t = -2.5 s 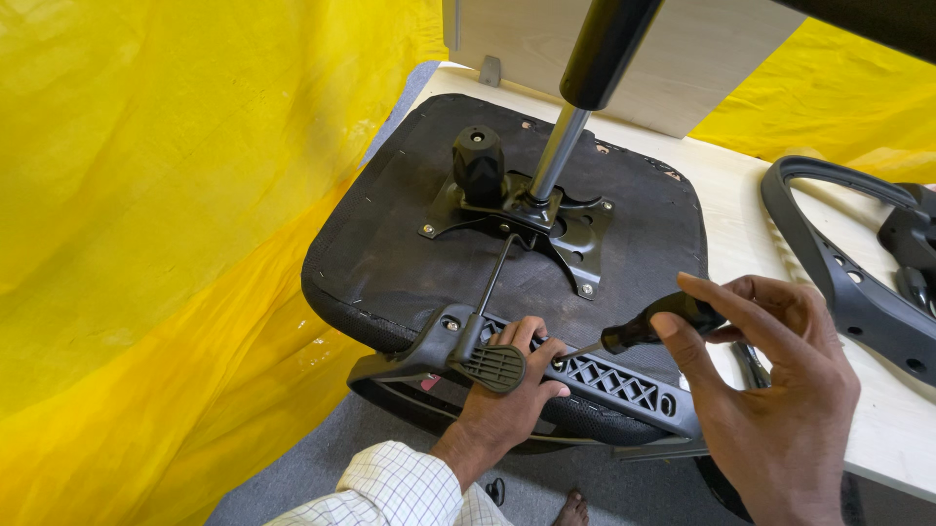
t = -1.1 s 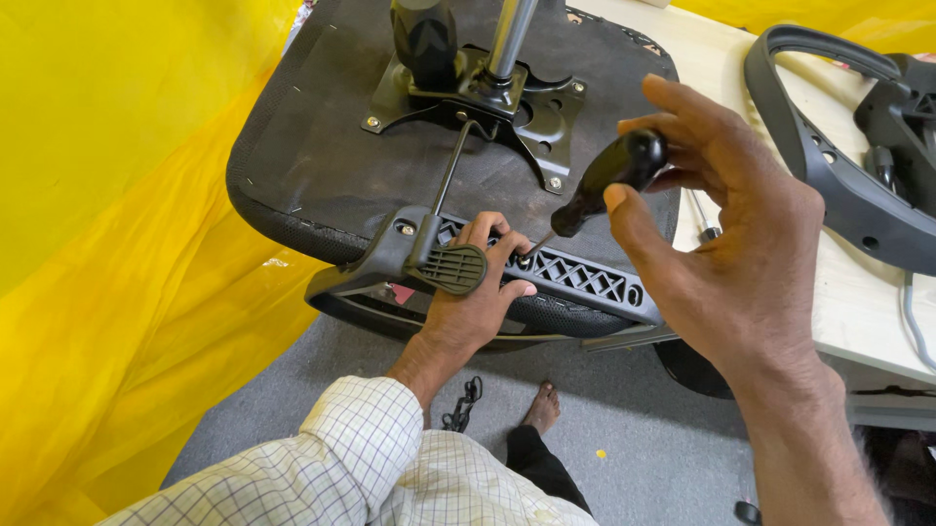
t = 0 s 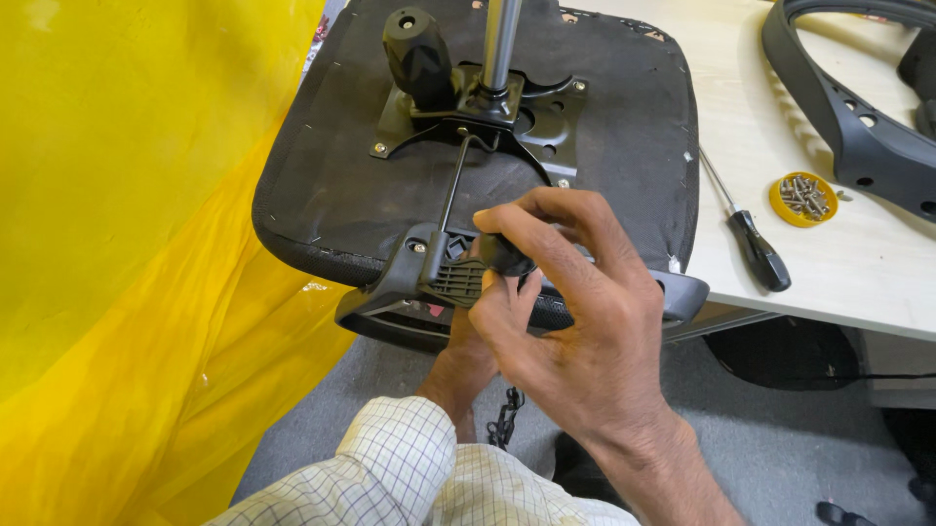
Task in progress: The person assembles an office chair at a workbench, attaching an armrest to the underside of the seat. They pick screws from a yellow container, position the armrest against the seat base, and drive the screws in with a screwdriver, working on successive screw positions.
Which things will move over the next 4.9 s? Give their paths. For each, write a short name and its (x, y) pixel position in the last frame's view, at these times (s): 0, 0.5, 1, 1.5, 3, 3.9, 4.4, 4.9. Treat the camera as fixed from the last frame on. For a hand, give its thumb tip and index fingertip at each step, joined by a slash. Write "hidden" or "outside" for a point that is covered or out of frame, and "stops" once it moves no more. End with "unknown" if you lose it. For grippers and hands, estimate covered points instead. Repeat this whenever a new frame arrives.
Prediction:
black-handled screwdriver: (503, 253) (605, 187) (606, 189) (595, 184) (574, 192) (571, 185) (569, 189) (578, 180)
left hand: (546, 270)/(539, 233) (546, 289)/(532, 265) (540, 287)/(531, 263) (536, 277)/(527, 261) (542, 282)/(532, 263) stops
right hand: (499, 284)/(491, 218) (615, 202)/(638, 116) (616, 185)/(621, 115) (582, 199)/(609, 125) (560, 216)/(569, 137) (557, 205)/(570, 137) (560, 209)/(566, 145) (552, 202)/(576, 143)

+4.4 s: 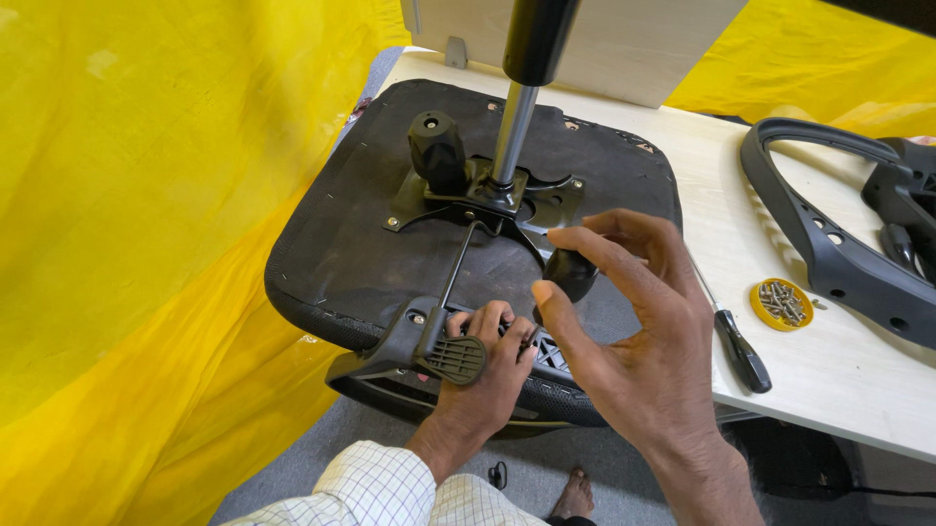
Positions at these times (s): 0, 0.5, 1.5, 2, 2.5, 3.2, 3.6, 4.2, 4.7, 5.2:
black-handled screwdriver: (563, 281) (571, 275) (582, 282) (553, 261) (510, 284) (542, 279) (567, 288) (571, 280) (577, 272) (574, 270)
dark gray lattice armrest: (497, 365) (505, 362) (510, 365) (521, 371) (514, 373) (514, 378) (509, 371) (502, 363) stops
black swivel chair base: (892, 9) (892, 9) (892, 9) outside outside hidden hidden hidden outside outside
left hand: (536, 355)/(528, 334) (534, 352)/(531, 332) (538, 353)/(531, 328) (531, 334)/(534, 330) (526, 334)/(531, 332) (531, 332)/(544, 324) (532, 346)/(538, 337) (503, 410)/(498, 355) (452, 506)/(468, 512) (406, 515)/(473, 511)
right hand: (554, 297)/(561, 243) (547, 292)/(571, 243) (562, 306)/(584, 247) (790, 142)/(829, 94) (908, 29)/(901, 53) (599, 248)/(614, 192) (527, 311)/(564, 268) (551, 288)/(561, 250) (553, 283)/(562, 244) (569, 273)/(569, 237)

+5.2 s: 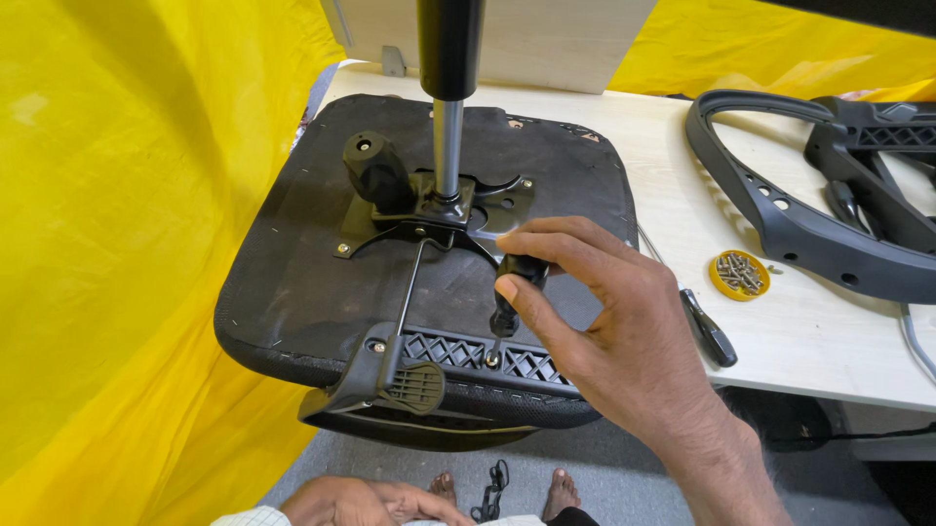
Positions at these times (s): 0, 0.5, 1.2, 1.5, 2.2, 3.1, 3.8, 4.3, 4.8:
black-handled screwdriver: (516, 286) (512, 284) (510, 307) (516, 309) (510, 311) (521, 303) (492, 304) (510, 300) (519, 300)
small silver screw: (491, 361) (490, 358) (478, 367) (482, 381) (473, 366) hidden hidden hidden hidden
left hand: outside outside/(481, 524) outside (451, 515)/(488, 479) (491, 366)/(480, 342) (499, 369)/(489, 354) (499, 368)/(480, 339) (499, 364)/(485, 349) (503, 370)/(487, 354)
right hand: (511, 291)/(507, 252) (490, 304)/(502, 245) (492, 329)/(495, 267) (491, 320)/(510, 258) (506, 321)/(514, 251) (524, 323)/(531, 243) (500, 322)/(472, 266) (510, 324)/(497, 253) (504, 330)/(511, 266)

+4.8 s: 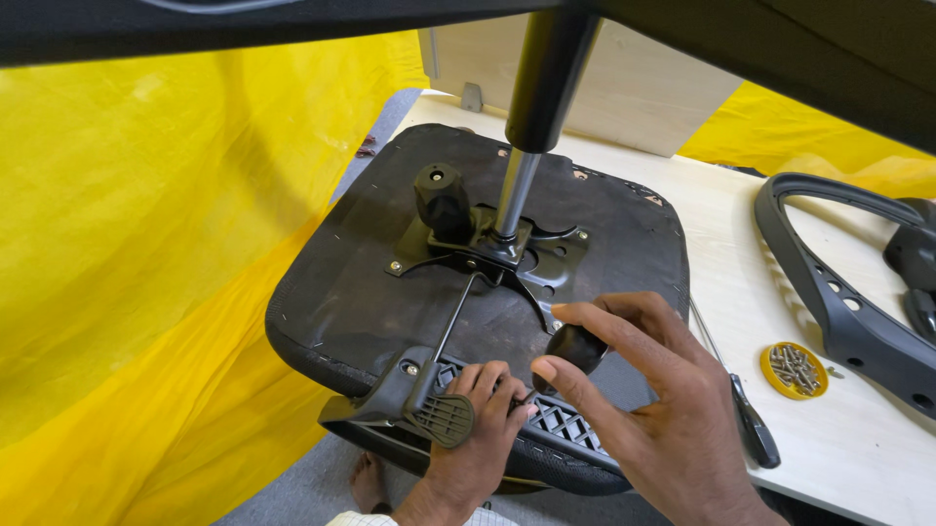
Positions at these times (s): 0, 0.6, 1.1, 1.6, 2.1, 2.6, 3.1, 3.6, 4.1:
black-handled screwdriver: (569, 354) (564, 350) (563, 353) (554, 353) (542, 358) (546, 348) (548, 355) (550, 350) (571, 344)
right hand: (549, 380)/(566, 317) (537, 382)/(558, 306) (553, 390)/(557, 319) (550, 384)/(547, 318) (538, 391)/(527, 318) (534, 383)/(532, 307) (528, 391)/(527, 323) (531, 385)/(535, 311) (564, 386)/(558, 294)

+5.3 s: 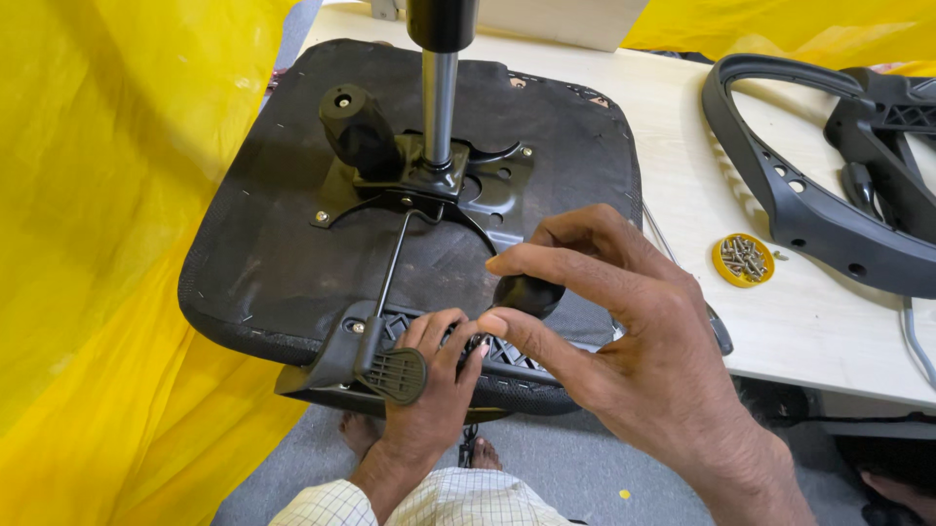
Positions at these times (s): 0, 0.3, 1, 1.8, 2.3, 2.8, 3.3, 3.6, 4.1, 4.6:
black-handled screwdriver: (524, 297) (518, 302) (503, 298) (492, 287) (500, 282) (490, 276) (484, 284) (490, 274) (483, 281) (479, 275)
right hand: (493, 337)/(499, 272) (507, 341)/(502, 254) (497, 333)/(493, 249) (491, 323)/(473, 247) (491, 304)/(493, 229) (492, 299)/(477, 228) (484, 312)/(469, 232) (463, 305)/(479, 226) (464, 313)/(459, 247) (468, 306)/(467, 224)

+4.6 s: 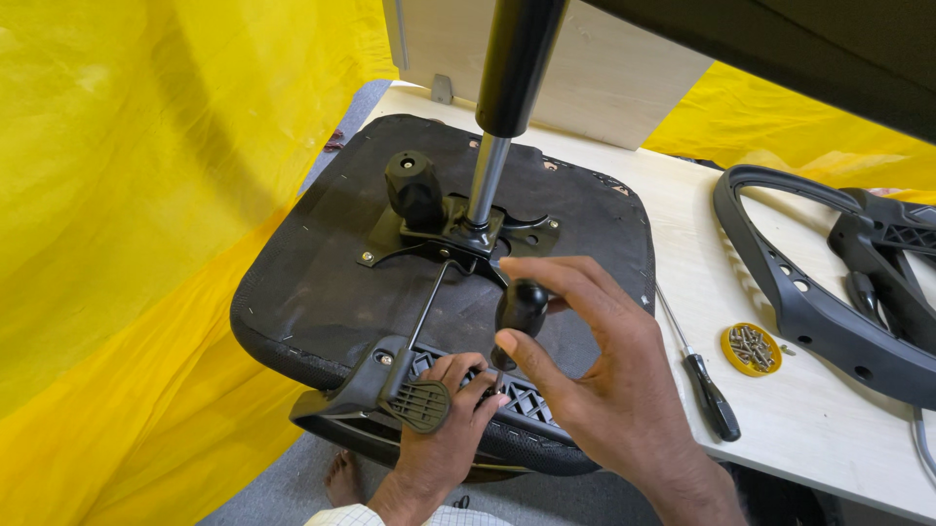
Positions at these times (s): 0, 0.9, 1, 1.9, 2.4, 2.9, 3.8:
black-handled screwdriver: (518, 319) (515, 323) (508, 324) (522, 344) (523, 338) (526, 336) (519, 332)
right hand: (505, 344)/(512, 275) (490, 345)/(499, 286) (497, 351)/(498, 285) (533, 380)/(503, 312) (517, 368)/(508, 302) (518, 362)/(519, 297) (505, 360)/(513, 286)

